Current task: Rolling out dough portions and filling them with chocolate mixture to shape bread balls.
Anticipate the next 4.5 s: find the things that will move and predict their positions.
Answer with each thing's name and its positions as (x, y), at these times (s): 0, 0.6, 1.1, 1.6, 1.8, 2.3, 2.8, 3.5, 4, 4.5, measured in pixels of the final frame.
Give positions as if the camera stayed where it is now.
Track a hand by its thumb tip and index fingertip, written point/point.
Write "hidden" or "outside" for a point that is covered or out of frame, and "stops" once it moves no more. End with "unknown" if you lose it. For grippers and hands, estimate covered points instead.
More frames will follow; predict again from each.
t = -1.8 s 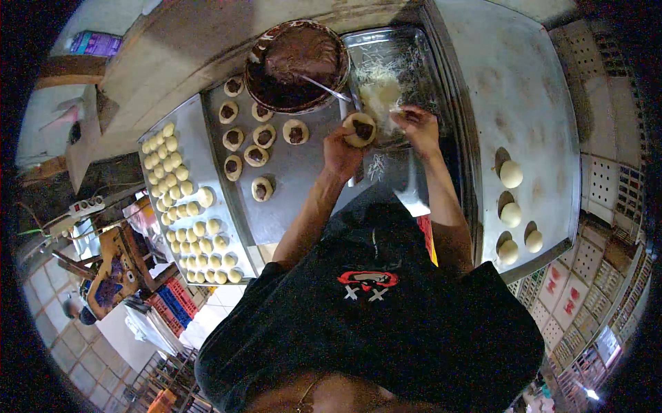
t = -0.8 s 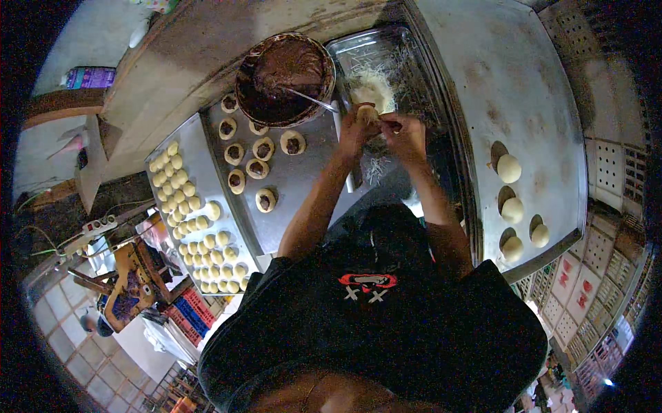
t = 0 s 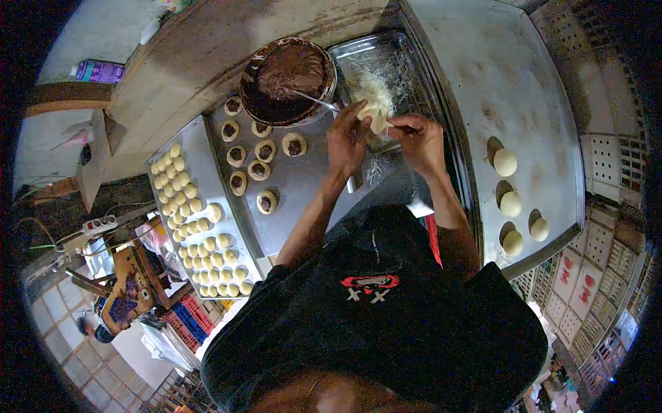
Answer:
chocolate-filled dough piece: (373, 117) (372, 153) (375, 180) (386, 207) (374, 219) (394, 245) (416, 255) (523, 265) (555, 220) hidden
left hand: (372, 123)/(365, 103) (372, 155)/(374, 137) (371, 167)/(377, 159) (383, 191)/(389, 171) (362, 192)/(375, 181) (406, 198)/(406, 217) (421, 202)/(423, 221) (513, 249)/(508, 239) (365, 192)/(363, 173) (261, 217)/(254, 205)
right hand: (392, 135)/(392, 118) (386, 154)/(385, 146) (386, 177)/(386, 168) (397, 198)/(397, 189) (387, 212)/(395, 207) (402, 248)/(401, 242) (425, 257)/(423, 253) (505, 250)/(525, 234) (552, 206)/(565, 206) (569, 177)/(585, 175)

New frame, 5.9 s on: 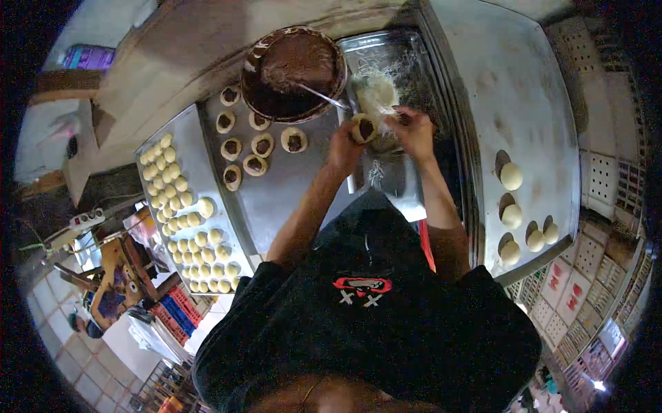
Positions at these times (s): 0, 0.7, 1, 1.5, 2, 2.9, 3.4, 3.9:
chocolate-filled dough piece: (362, 129) (374, 120) (381, 124) (382, 117) (385, 151) (369, 202) (328, 213) (336, 232)
left hand: (354, 122)/(368, 119) (375, 116)/(381, 106) (373, 109)/(381, 110) (375, 114)/(380, 107) (380, 162)/(389, 140) (367, 194)/(378, 183) (309, 203)/(331, 191) (345, 206)/(350, 204)
right hand: (393, 117)/(398, 109) (387, 122)/(387, 114) (384, 126)/(390, 114) (391, 135)/(392, 122) (398, 157)/(401, 150) (382, 197)/(382, 188) (341, 217)/(348, 213) (341, 254)/(340, 248)

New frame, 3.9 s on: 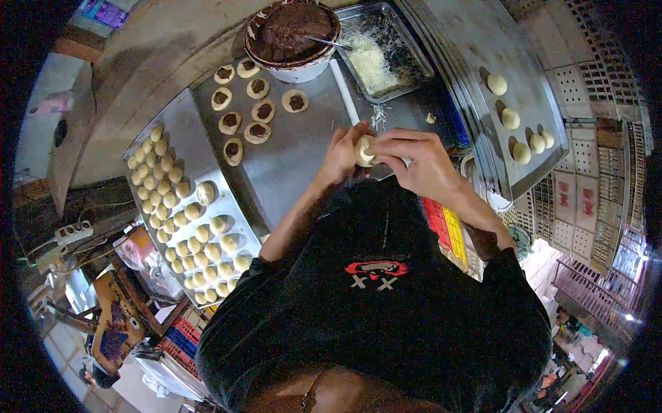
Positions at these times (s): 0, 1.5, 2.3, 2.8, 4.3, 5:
chocolate-filled dough piece: (365, 151) (488, 50) (483, 52) stops
chocolate-filled dough piece: (258, 132) (258, 132) (254, 139) (279, 127) (370, 64) (383, 54)
left hand: (366, 126)/(367, 134) (381, 112)/(360, 91) (254, 148)/(242, 143) (291, 145)/(267, 121) (378, 70)/(375, 66) (371, 49)/(374, 48)
right hand: (378, 164)/(378, 153) (478, 56)/(485, 43) (371, 65)/(369, 53) (388, 74)/(384, 72) (380, 73)/(384, 62) (391, 71)/(393, 57)

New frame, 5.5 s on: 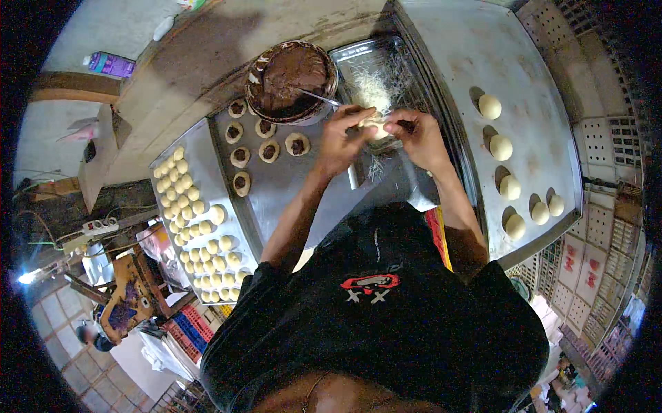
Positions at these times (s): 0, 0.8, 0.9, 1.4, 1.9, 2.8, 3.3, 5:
chocolate-filled dough piece: (374, 126) (357, 151) (359, 153) (342, 169) (339, 187) (376, 183) (447, 110) (482, 75)
chocolate-filled dough piece: (269, 151) (269, 151) (269, 151) (269, 151) (269, 151) (269, 151) (269, 151) (307, 164)
left hand: (377, 130)/(374, 112) (354, 145)/(360, 135) (356, 151)/(360, 136) (321, 162)/(341, 148) (327, 161)/(349, 179) (361, 147)/(393, 168) (411, 154)/(415, 141) (300, 178)/(302, 151)
right hand: (386, 130)/(388, 120) (364, 149)/(364, 139) (365, 149)/(365, 139) (352, 170)/(354, 163) (346, 199)/(337, 193) (397, 174)/(387, 172) (443, 123)/(453, 102) (385, 118)/(385, 113)

